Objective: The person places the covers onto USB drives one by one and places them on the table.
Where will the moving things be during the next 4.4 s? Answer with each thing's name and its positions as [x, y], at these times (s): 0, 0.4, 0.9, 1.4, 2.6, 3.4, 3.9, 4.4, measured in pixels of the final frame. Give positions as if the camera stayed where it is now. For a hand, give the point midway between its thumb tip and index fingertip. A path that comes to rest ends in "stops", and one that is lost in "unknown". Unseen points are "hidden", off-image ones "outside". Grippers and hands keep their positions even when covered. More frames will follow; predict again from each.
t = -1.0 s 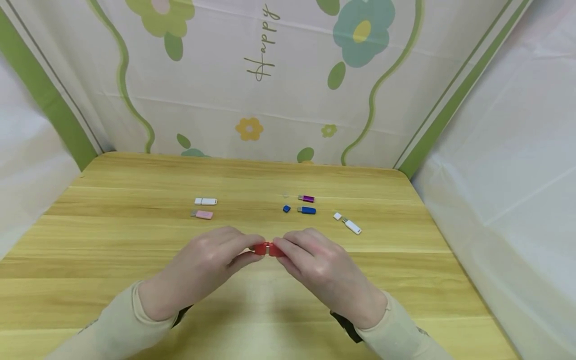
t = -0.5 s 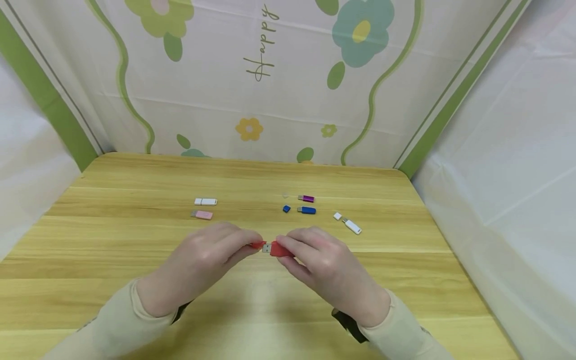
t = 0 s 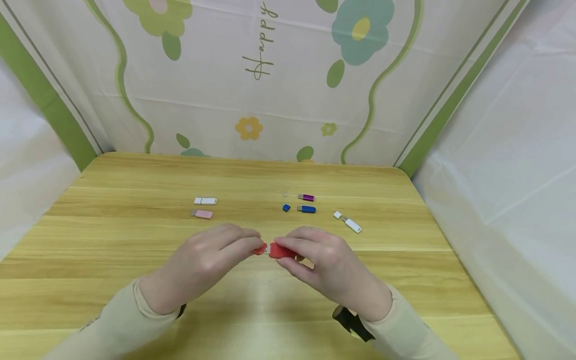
red USB drive: [281, 251] [282, 250] [280, 253] [274, 251] [248, 194] [243, 191] [249, 194] [249, 194]
red USB cap: [259, 250] [266, 251] [266, 253] [264, 250] [242, 193] stops
left hand: [259, 251] [265, 256] [266, 259] [263, 253] [245, 200] [237, 196] [242, 195] [280, 203]
right hand: [275, 254] [276, 254] [273, 255] [269, 254] [248, 199] [245, 196] [262, 187] [301, 200]

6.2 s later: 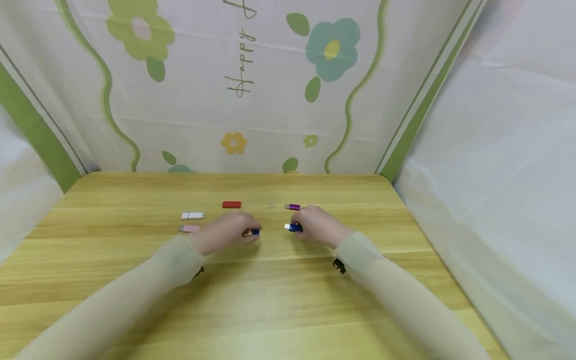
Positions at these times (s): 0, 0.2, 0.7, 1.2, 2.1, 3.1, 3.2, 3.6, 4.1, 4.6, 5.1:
blue USB drive: [294, 227] [295, 237] [287, 258] [278, 266] [269, 277] [266, 274] [266, 274] [265, 273] [263, 276] [259, 277] [252, 277]
blue USB cap: [256, 231] [251, 243] [245, 261] [247, 268] [251, 277] [250, 275] [250, 277] [249, 275] [250, 275] [249, 279] [242, 278]
left hand: [257, 240] [252, 249] [247, 266] [252, 273] [255, 280] [255, 279] [255, 280] [253, 277] [253, 279] [252, 281] [245, 280]
right hand: [296, 234] [293, 243] [284, 262] [278, 270] [268, 280] [267, 278] [267, 278] [265, 278] [263, 280] [260, 281] [253, 279]

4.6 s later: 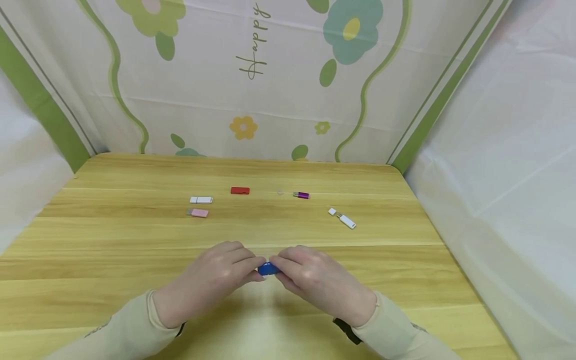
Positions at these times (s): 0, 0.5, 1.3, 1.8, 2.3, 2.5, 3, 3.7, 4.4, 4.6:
blue USB drive: [272, 268] [264, 268] [257, 248] [248, 221] [242, 208] [241, 205] stops
blue USB cap: [262, 269] [254, 268] [244, 248] [238, 221] [236, 208] [235, 205] stops
left hand: [265, 272] [258, 271] [244, 255] [238, 230] [232, 211] [230, 208] [231, 207] [232, 204] [257, 198] [272, 195]
right hand: [272, 272] [265, 269] [252, 253] [244, 229] [241, 213] [240, 211] [242, 209] [243, 208] [288, 186] [302, 187]

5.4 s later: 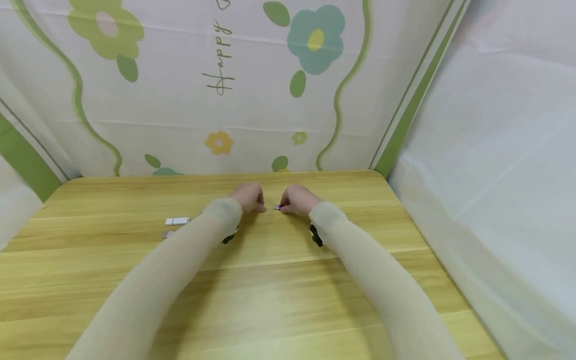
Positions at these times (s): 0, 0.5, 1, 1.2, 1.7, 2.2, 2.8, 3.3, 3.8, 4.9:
purple USB drive: [281, 208] [283, 213] [288, 229] [287, 243] [281, 270] [267, 286] [243, 295] [237, 299] [232, 297] [219, 297]
clear USB cap: hidden hidden [239, 229] [228, 244] [212, 277] [215, 289] [217, 296] [214, 300] [215, 300] [206, 299]
left hand: [262, 210] [259, 215] [234, 239] [223, 254] [209, 283] [212, 296] [216, 303] [215, 305] [216, 306] [200, 306]
right hand: [280, 211] [285, 217] [290, 236] [287, 250] [280, 276] [264, 293] [238, 305] [231, 307] [225, 306] [214, 303]

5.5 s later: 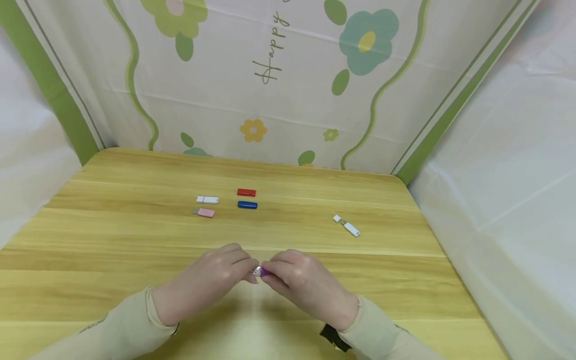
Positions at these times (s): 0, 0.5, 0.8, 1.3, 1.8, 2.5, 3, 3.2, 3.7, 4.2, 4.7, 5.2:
purple USB drive: [263, 271] [265, 265] [264, 247] [260, 229] stops
clear USB cap: [256, 271] [255, 265] [255, 247] [255, 229] [253, 227] hidden hidden hidden hidden [251, 229] stops
left hand: [257, 276] [255, 272] [254, 254] [252, 236] [249, 230] [245, 222] [245, 221] [246, 221] [253, 234] [280, 221] [321, 218] [343, 217]
right hand: [260, 277] [258, 271] [260, 253] [256, 234] [254, 232] [255, 230] [255, 230] [255, 229] [269, 229] [328, 210] [358, 219] [361, 227]

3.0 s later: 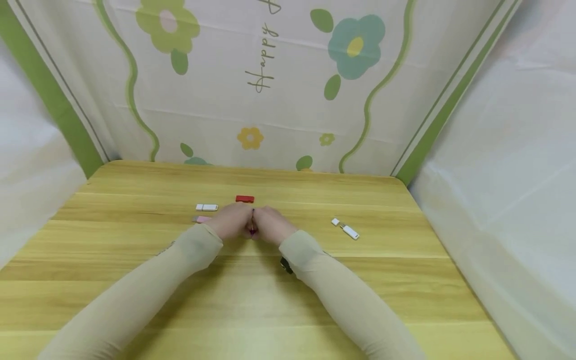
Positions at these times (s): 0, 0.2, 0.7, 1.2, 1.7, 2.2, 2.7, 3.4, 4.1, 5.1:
white USB drive: [349, 231] [349, 231] [349, 231] [349, 231] [349, 231] [349, 231] [349, 229] [355, 231] [319, 241] [278, 277]
white USB cap: [335, 222] [335, 222] [335, 222] [335, 222] [335, 222] [335, 222] [338, 222] [333, 222] [287, 238] [264, 276]
left hand: [242, 226] [242, 226] [251, 239] [277, 225] [318, 221] [341, 220] [341, 225] [332, 226] [284, 243] [251, 277]
right hand: [252, 235] [252, 234] [265, 233] [324, 212] [355, 221] [359, 229] [354, 234] [365, 239] [325, 244] [281, 277]

